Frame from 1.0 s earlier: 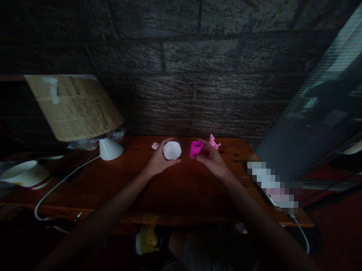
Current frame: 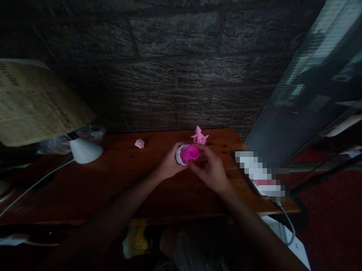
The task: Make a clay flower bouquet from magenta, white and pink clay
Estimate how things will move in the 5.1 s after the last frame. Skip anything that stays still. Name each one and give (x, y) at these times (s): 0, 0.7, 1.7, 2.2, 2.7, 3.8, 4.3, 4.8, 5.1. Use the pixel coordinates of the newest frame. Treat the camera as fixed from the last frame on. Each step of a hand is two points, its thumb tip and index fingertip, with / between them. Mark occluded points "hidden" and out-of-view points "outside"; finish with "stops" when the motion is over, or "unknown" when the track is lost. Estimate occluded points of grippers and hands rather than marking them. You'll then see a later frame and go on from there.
magenta clay rosebud: (189, 154) (188, 157) (182, 152) (187, 157) (186, 154) (192, 151) (187, 156) (187, 156) (181, 148)
right hand: (191, 162)/(191, 147) (187, 165)/(187, 152) (188, 163)/(190, 148) (189, 164)/(188, 151) (190, 162)/(189, 152) (194, 157)/(196, 147) (188, 162)/(187, 152) (186, 163)/(186, 152) (190, 160)/(200, 140)

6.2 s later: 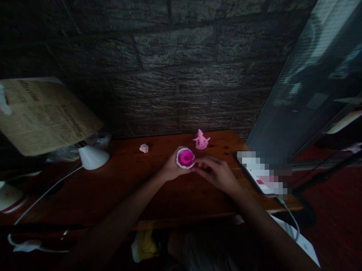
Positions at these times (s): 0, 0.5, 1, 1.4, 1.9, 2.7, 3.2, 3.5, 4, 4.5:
left hand: (196, 170)/(189, 154) (197, 173)/(191, 155) (197, 174)/(194, 156) (197, 171)/(192, 155) (196, 171)/(192, 153) (196, 170)/(192, 152) (195, 170)/(192, 153) (197, 169)/(191, 151) (194, 172)/(190, 145) (193, 167)/(189, 151)
right hand: (195, 170)/(190, 164) (197, 171)/(193, 168) (197, 171)/(194, 166) (195, 172)/(196, 162) (193, 167)/(189, 157) (191, 167)/(188, 157) (191, 166)/(187, 157) (192, 165)/(193, 152) (188, 168)/(190, 153) (190, 167)/(193, 151)

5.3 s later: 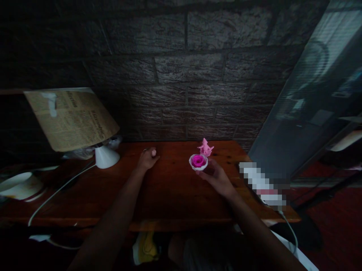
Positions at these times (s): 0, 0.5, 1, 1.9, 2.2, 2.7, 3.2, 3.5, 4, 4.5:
white clay petal cup: (198, 163) (197, 166) (200, 167) (207, 170) stops
magenta clay rosebud: (198, 161) (197, 164) (203, 166) (215, 169) (216, 173) stops
pale pink clay lump: (153, 152) (164, 150) (170, 156) (171, 157) (169, 157) (188, 170) (198, 182) (199, 184) (196, 185) (204, 179)
left hand: (158, 155)/(157, 149) (166, 154)/(165, 146) (175, 160)/(173, 153) (183, 154)/(175, 158) (182, 152)/(170, 157) (191, 160)/(184, 174) (170, 152)/(182, 154) (172, 149)/(183, 158) (174, 149)/(183, 161) (186, 159)/(191, 166)

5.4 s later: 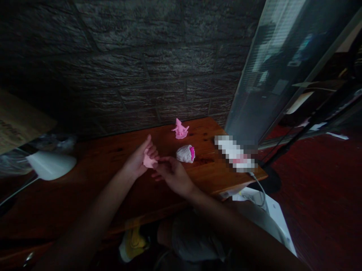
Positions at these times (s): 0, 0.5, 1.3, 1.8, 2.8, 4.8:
pale pink clay lump: (149, 160) (145, 154) (135, 151) (146, 149) (140, 152) (160, 165)
left hand: (156, 132)/(148, 151) (138, 130)/(146, 145) (146, 132)/(137, 150) (151, 133)/(151, 141) (149, 132)/(142, 143) (163, 178)/(170, 175)
right hand: (153, 163)/(158, 160) (156, 161)/(160, 159) (146, 175)/(152, 181) (146, 179)/(150, 187) (146, 184)/(149, 192) unknown

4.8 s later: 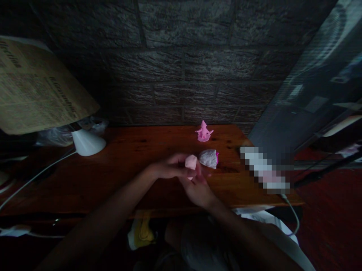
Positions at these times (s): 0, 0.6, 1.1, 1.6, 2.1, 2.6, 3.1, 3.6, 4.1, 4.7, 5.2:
pale pink clay lump: (191, 164) (169, 150) (171, 148) (169, 149) (172, 149) (170, 153) (170, 149) (167, 154) (177, 159) (187, 166) (195, 160)
left hand: (196, 178)/(198, 177) (178, 128)/(167, 143) (174, 124)/(173, 143) (182, 134)/(169, 144) (178, 126)/(174, 140) (184, 132)/(173, 147) (171, 123)/(171, 142) (167, 127)/(161, 144) (176, 126)/(179, 150) (184, 136)/(200, 161) (197, 152)/(199, 161)

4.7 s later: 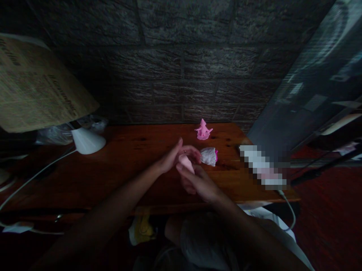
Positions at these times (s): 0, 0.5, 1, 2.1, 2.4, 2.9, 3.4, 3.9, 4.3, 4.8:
pale pink clay lump: (186, 163) (194, 158) (182, 152) (186, 158) (187, 164) (186, 162) (185, 163) (177, 152) (180, 153) (179, 153)
left hand: (183, 134)/(199, 159) (197, 150)/(199, 159) (184, 131)/(190, 145) (201, 166)/(187, 172) (197, 168)/(186, 175) (195, 168)/(194, 174) (196, 166)/(198, 172) (187, 143)/(185, 144) (190, 146)/(192, 147) (187, 138)/(191, 141)

